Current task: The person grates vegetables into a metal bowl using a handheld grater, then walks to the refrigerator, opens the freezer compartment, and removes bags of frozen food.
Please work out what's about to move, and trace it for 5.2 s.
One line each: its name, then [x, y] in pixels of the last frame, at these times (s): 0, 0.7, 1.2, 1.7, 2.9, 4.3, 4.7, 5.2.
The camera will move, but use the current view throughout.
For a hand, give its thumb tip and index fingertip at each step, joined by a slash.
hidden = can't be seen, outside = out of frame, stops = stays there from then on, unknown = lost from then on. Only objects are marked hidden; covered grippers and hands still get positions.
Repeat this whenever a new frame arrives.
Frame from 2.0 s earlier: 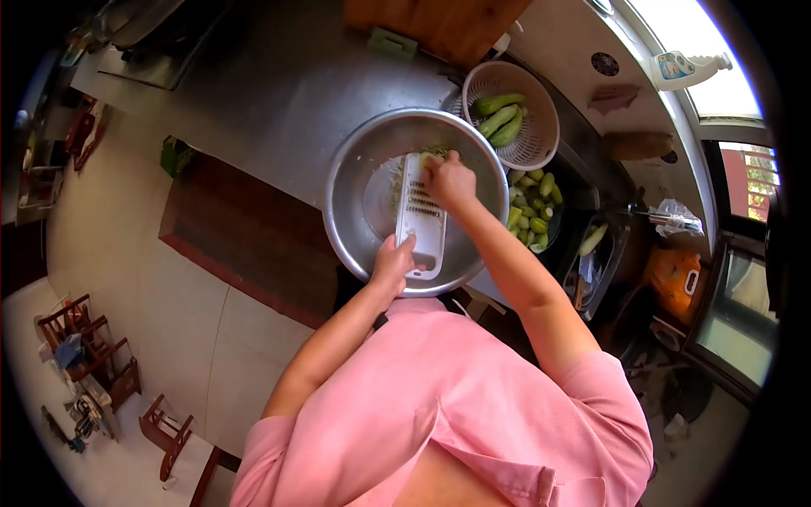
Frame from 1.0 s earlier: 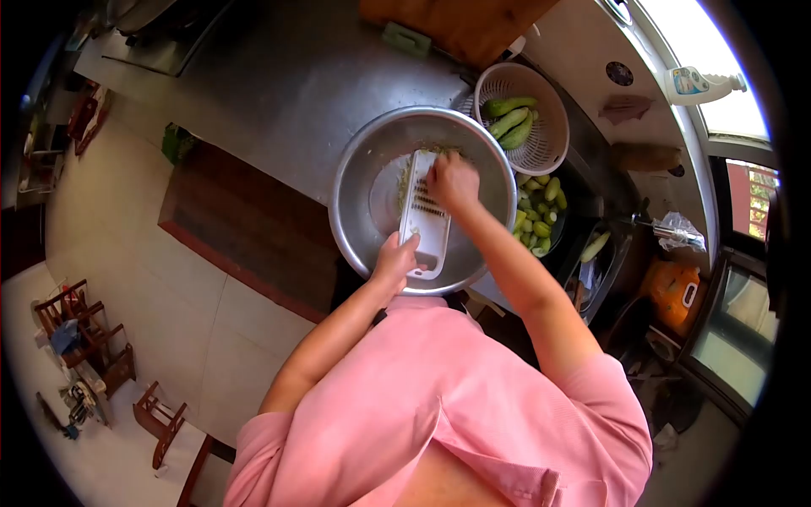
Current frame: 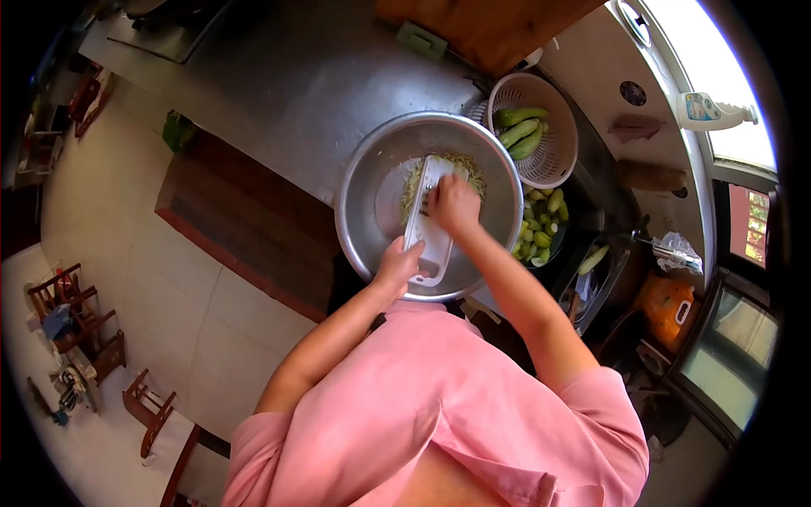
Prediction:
short green cucumber piece: hidden hidden hidden hidden hidden [465, 172] [551, 136] [551, 136]
right hand: [436, 191]/[444, 189] [433, 183]/[438, 185] [436, 177]/[444, 184] [432, 198]/[437, 206] [426, 171]/[437, 181] [483, 187]/[486, 172] [540, 229]/[545, 229] [540, 247]/[541, 239]

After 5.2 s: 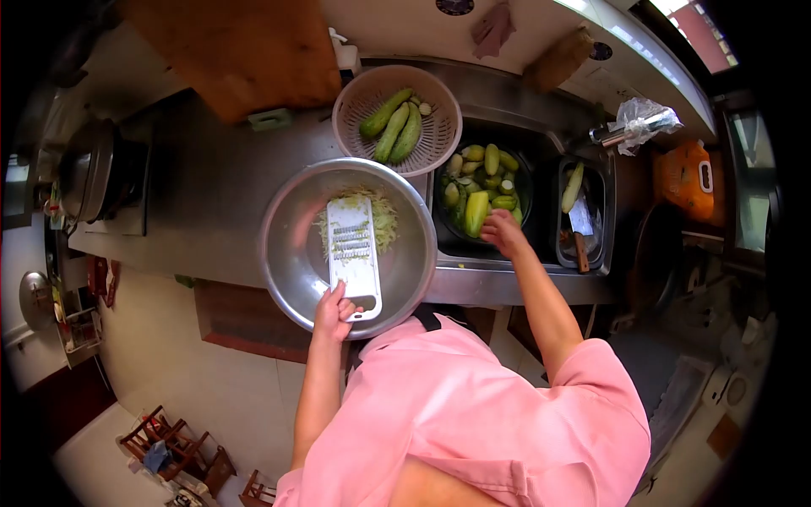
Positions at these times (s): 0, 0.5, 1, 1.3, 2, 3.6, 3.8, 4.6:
white handheld grater: [354, 257] [354, 258] [354, 254] [352, 254] [352, 253] [336, 288] [347, 262] [346, 262]
long yellow-green cucumber piece: [476, 212] [477, 198] [478, 183] [480, 172] hidden [517, 195] [491, 191] [348, 262]
left hand: [341, 282]/[344, 284] [341, 284]/[344, 285] [342, 284]/[345, 284] [341, 285]/[346, 283] [339, 287]/[345, 284] [324, 314]/[328, 307] [344, 290]/[344, 289] [346, 285]/[350, 281]
right hand: [488, 218]/[493, 207] [455, 178]/[469, 167] [472, 183]/[488, 172] [474, 172]/[491, 167] [466, 181]/[471, 176] [522, 186]/[505, 186] [487, 193]/[492, 178] [347, 264]/[334, 252]

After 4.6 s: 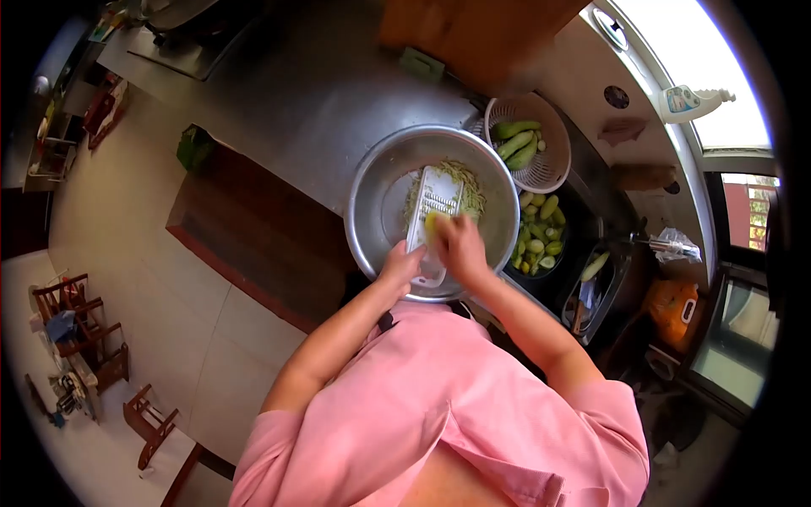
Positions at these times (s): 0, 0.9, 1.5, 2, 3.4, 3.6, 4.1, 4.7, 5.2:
white handheld grater: [433, 224] [435, 229] [437, 234] stops
left hand: [424, 245]/[425, 243] [421, 252]/[421, 251] [426, 255]/[423, 255] [425, 258]/[422, 255] [428, 260]/[429, 260] [429, 261]/[430, 261] [428, 262]/[430, 261] [431, 260]/[432, 262] [430, 256]/[430, 256]
right hand: [441, 226]/[438, 210] [441, 209]/[444, 202] [444, 208]/[450, 200] [447, 210]/[451, 207] [446, 201]/[451, 200] [441, 216]/[444, 214] [448, 181]/[451, 181] [444, 202]/[449, 200] [444, 202]/[447, 201]

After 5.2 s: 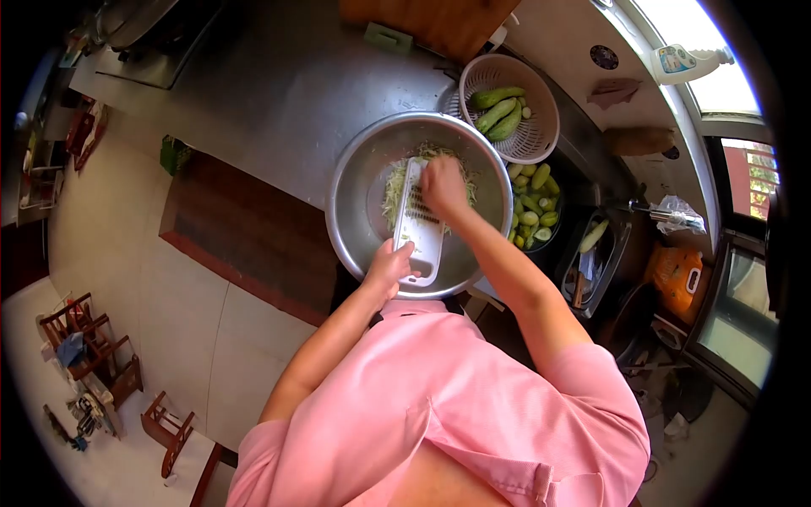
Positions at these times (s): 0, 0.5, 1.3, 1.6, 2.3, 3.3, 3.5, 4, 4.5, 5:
stubby yellow-green cucumber piece: hidden hidden hidden hidden hidden [513, 210] [513, 210] [537, 207] [562, 203] [571, 218]
left hand: [412, 241]/[413, 240] [410, 243]/[411, 245] [394, 228]/[408, 239] [396, 228]/[407, 234] [392, 225]/[405, 234] [391, 225]/[404, 237] [391, 225]/[405, 235] [387, 226]/[404, 238] [389, 227]/[405, 237] [399, 228]/[405, 235]
right hand: [423, 183]/[427, 181] [417, 218]/[421, 214] [417, 177]/[427, 181] [418, 168]/[426, 171] [412, 171]/[423, 178] [552, 145]/[533, 140] [570, 189]/[561, 193] [497, 205]/[505, 193] [556, 199]/[552, 195] [575, 205]/[562, 199]

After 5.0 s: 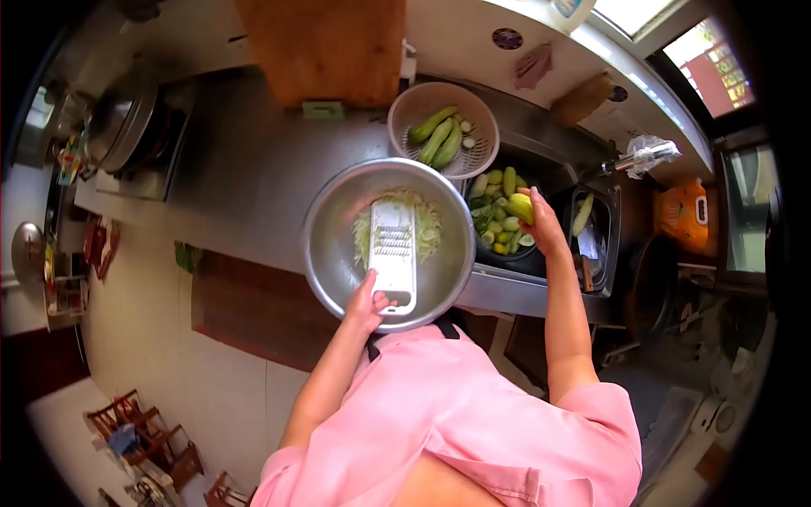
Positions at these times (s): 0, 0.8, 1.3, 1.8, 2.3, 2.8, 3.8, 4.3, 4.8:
stubby yellow-green cucumber piece: [521, 208] [375, 242] [371, 222] hidden hidden hidden hidden hidden hidden
right hand: [527, 194]/[515, 194] [381, 236]/[386, 233] [380, 225]/[383, 224] [384, 249]/[387, 246] [377, 214]/[382, 213] [377, 226]/[386, 227] [370, 233]/[383, 235] [369, 227]/[384, 232] [367, 247]/[383, 249]

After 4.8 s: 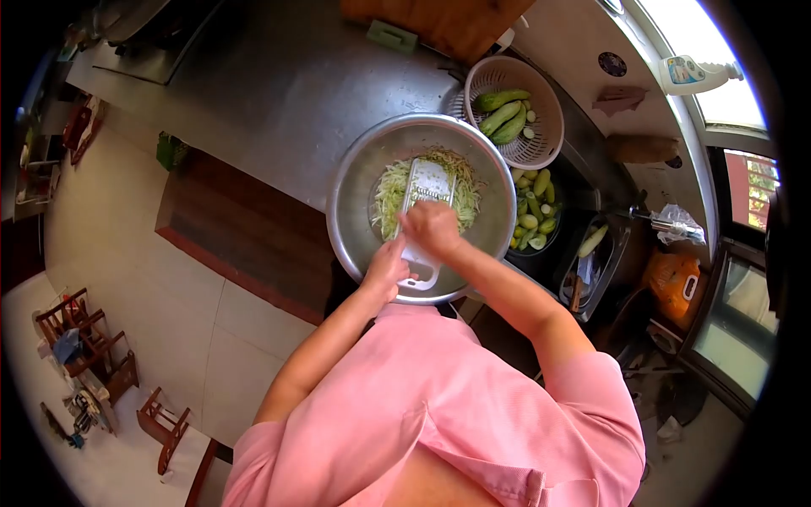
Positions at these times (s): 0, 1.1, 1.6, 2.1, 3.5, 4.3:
white handheld grater: [424, 223] [390, 243] [412, 251] [420, 239] [424, 240] [425, 234]
left hand: [405, 235]/[412, 242] [367, 268]/[378, 275] [394, 264]/[402, 273] [405, 259]/[416, 265] [416, 262]/[401, 240] [332, 391]/[332, 390]
right hand: [404, 202]/[419, 210] [556, 194]/[551, 188] [550, 224]/[548, 218] [521, 217]/[527, 208] [629, 233]/[623, 226] [593, 172]/[574, 160]

